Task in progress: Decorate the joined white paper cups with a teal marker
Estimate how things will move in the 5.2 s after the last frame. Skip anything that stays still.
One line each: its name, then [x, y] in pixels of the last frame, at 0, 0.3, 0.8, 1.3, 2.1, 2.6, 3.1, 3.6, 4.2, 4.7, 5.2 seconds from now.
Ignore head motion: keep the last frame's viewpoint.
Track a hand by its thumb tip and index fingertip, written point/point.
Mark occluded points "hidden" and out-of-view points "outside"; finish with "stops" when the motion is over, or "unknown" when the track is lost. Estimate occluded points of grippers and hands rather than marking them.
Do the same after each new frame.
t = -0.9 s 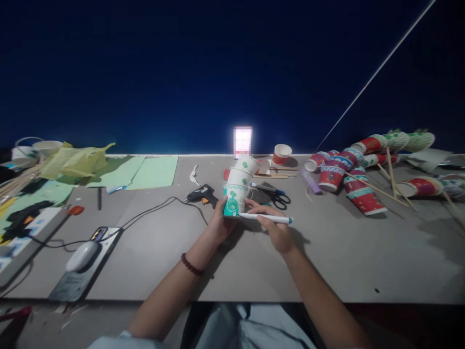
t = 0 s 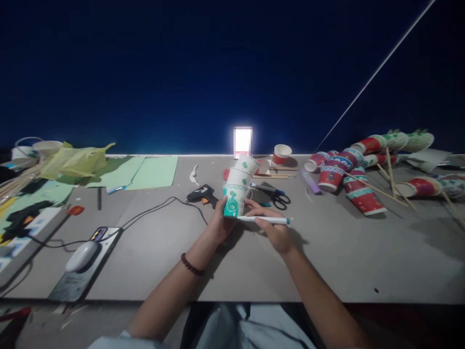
right hand: [254, 217]/[247, 217] [255, 214]/[247, 212] [254, 215]/[246, 214] [254, 216]/[246, 215] [254, 215]/[246, 214] [253, 215]/[246, 214] [254, 215]/[246, 213] [254, 215]/[246, 214] [261, 211]/[253, 207] [255, 214]/[247, 208] [255, 214]/[247, 208]

